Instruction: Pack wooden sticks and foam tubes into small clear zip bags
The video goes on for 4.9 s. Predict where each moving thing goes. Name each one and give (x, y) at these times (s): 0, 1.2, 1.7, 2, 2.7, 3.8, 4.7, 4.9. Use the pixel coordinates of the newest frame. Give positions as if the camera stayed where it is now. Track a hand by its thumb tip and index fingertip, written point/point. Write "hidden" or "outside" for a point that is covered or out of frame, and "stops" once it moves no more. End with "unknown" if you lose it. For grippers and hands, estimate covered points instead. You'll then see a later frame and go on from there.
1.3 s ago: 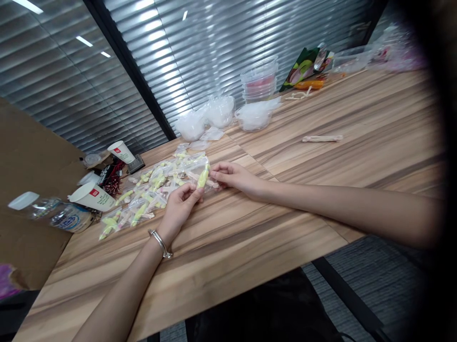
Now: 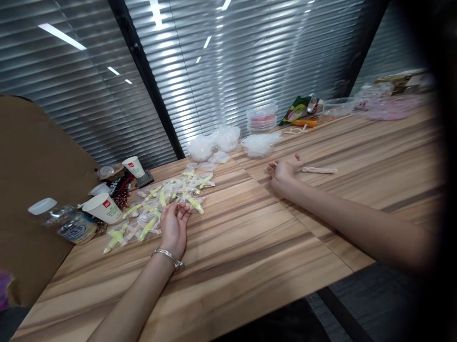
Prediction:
pale wooden stick: (318, 170) (314, 170) (296, 168) (284, 167) hidden (225, 203) stops
left hand: (179, 203)/(177, 203) (180, 203)/(178, 203) (180, 203)/(177, 204) (181, 203)/(177, 203) (185, 202)/(181, 203) (220, 212)/(221, 206) (213, 208)/(212, 203) (212, 209)/(212, 204)
right hand: (277, 164)/(295, 156) (285, 157)/(284, 154) (273, 165)/(274, 161) (262, 166)/(263, 163) (269, 171)/(267, 166) (236, 197)/(232, 192) (244, 173)/(239, 162) (264, 158)/(264, 140)

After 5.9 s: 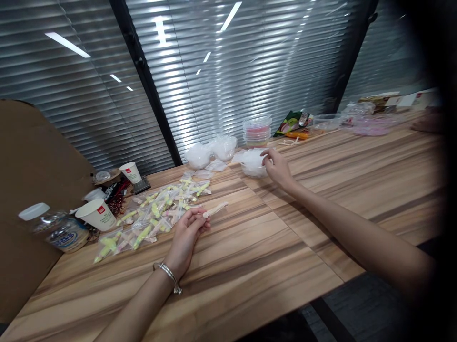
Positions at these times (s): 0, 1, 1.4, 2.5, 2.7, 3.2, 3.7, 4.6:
pale wooden stick: (216, 210) (220, 218) (220, 220) (198, 228) (199, 226) (200, 228) (198, 228) (195, 227)
small clear zip bag: (239, 158) (231, 174) (231, 175) (235, 184) (233, 191) (230, 196) (228, 200) (226, 205)
right hand: (267, 160)/(260, 156) (245, 177)/(238, 171) (239, 192)/(234, 181) (237, 192)/(232, 187) (232, 196)/(226, 193) (229, 204)/(221, 190) (227, 211)/(218, 192) (226, 218)/(214, 194)

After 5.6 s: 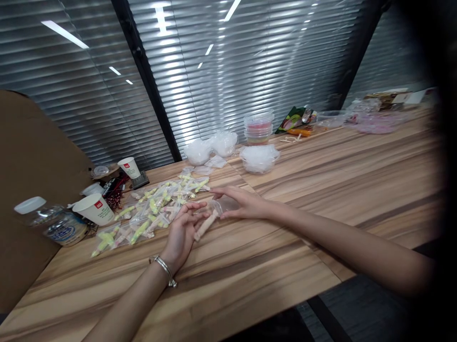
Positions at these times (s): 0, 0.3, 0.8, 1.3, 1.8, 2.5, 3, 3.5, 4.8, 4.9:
pale wooden stick: (206, 225) (222, 254) (218, 233) (207, 216) (208, 212) (213, 216) (214, 217) (215, 219) (216, 215) (217, 214)
small clear zip bag: (224, 204) (224, 206) (224, 207) (224, 209) (224, 209) (224, 208) (224, 211) (224, 213) (224, 218) (223, 219)
left hand: (198, 218)/(199, 208) (208, 227)/(208, 213) (215, 237)/(223, 227) (211, 216)/(202, 212) (210, 213)/(207, 211) (215, 218)/(215, 212) (215, 221)/(212, 214) (216, 221)/(211, 213) (210, 216)/(205, 204) (208, 215)/(204, 205)
right hand: (224, 219)/(211, 190) (225, 220)/(211, 192) (225, 220)/(211, 193) (224, 225)/(208, 197) (224, 224)/(209, 195) (224, 222)/(210, 193) (223, 226)/(207, 197) (223, 230)/(206, 199) (219, 208)/(207, 198) (219, 203)/(209, 196)

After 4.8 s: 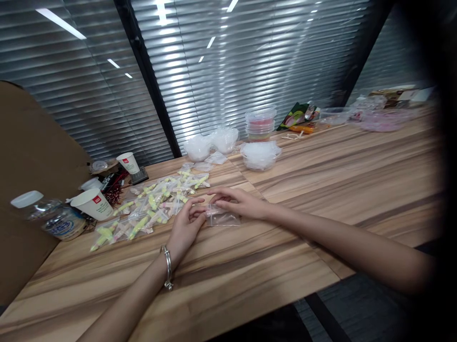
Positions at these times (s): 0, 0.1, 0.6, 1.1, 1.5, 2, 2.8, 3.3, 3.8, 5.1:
pale wooden stick: (216, 211) (216, 210) (215, 202) (216, 200) (216, 202) (220, 204) stops
small clear zip bag: (224, 215) (222, 215) (220, 206) (221, 199) (221, 201) (222, 202) (222, 203) (222, 204) (220, 201) (222, 205)
left hand: (209, 213)/(205, 201) (208, 211)/(204, 201) (202, 206)/(198, 200) (203, 206)/(198, 201) (208, 210)/(202, 205) (210, 212)/(206, 206) (212, 215)/(208, 209) (213, 216)/(211, 210) (208, 209)/(206, 205) (211, 213)/(207, 194)
right hand: (218, 205)/(207, 194) (219, 199)/(209, 193) (222, 186)/(209, 208) (225, 184)/(210, 190) (225, 184)/(209, 193) (223, 184)/(208, 198) (222, 207)/(211, 209) (221, 199)/(211, 207) (220, 196)/(211, 202) (219, 201)/(207, 212)

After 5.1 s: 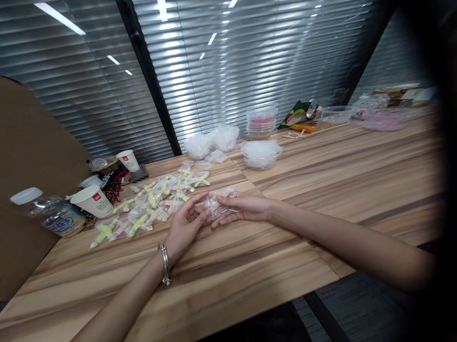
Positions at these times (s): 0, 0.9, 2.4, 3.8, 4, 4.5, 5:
pale wooden stick: (221, 202) (220, 207) (210, 196) (212, 201) (212, 201) (212, 195) (212, 199)
small clear zip bag: (221, 203) (218, 212) (208, 197) (212, 202) (212, 202) (214, 195) (210, 201)
left hand: (211, 211)/(207, 192) (218, 223)/(215, 203) (202, 208)/(195, 199) (207, 209)/(202, 200) (204, 206)/(200, 200) (206, 209)/(202, 199) (203, 205)/(200, 201)
right hand: (218, 199)/(207, 210) (219, 207)/(210, 221) (221, 191)/(216, 188) (220, 194)/(218, 193) (220, 193)/(221, 196) (222, 188)/(225, 193) (219, 200)/(217, 199)

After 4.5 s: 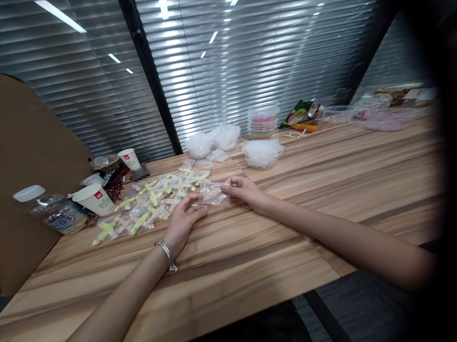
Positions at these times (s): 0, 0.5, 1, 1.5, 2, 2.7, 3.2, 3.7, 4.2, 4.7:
pale wooden stick: (214, 194) (213, 198) (219, 208) (214, 201) (215, 204) (215, 201) (216, 201) (216, 203) (214, 204) (214, 198)
small clear zip bag: (215, 194) (211, 199) (219, 208) (214, 202) (213, 207) (213, 202) (214, 202) (214, 206) (212, 204) (215, 197)
left hand: (208, 208)/(203, 198) (204, 204)/(202, 199) (219, 216)/(221, 215) (210, 208)/(213, 203) (219, 220)/(223, 203) (215, 211)/(210, 211) (215, 211)/(216, 202) (219, 216)/(224, 208) (215, 210)/(215, 204) (209, 205)/(208, 204)
right hand: (223, 187)/(226, 192) (221, 199)/(218, 198) (218, 215)/(214, 215) (220, 203)/(217, 204) (220, 207)/(216, 207) (221, 199)/(217, 201) (221, 198)/(218, 201) (221, 203)/(215, 205) (221, 198)/(215, 203) (223, 189)/(217, 196)

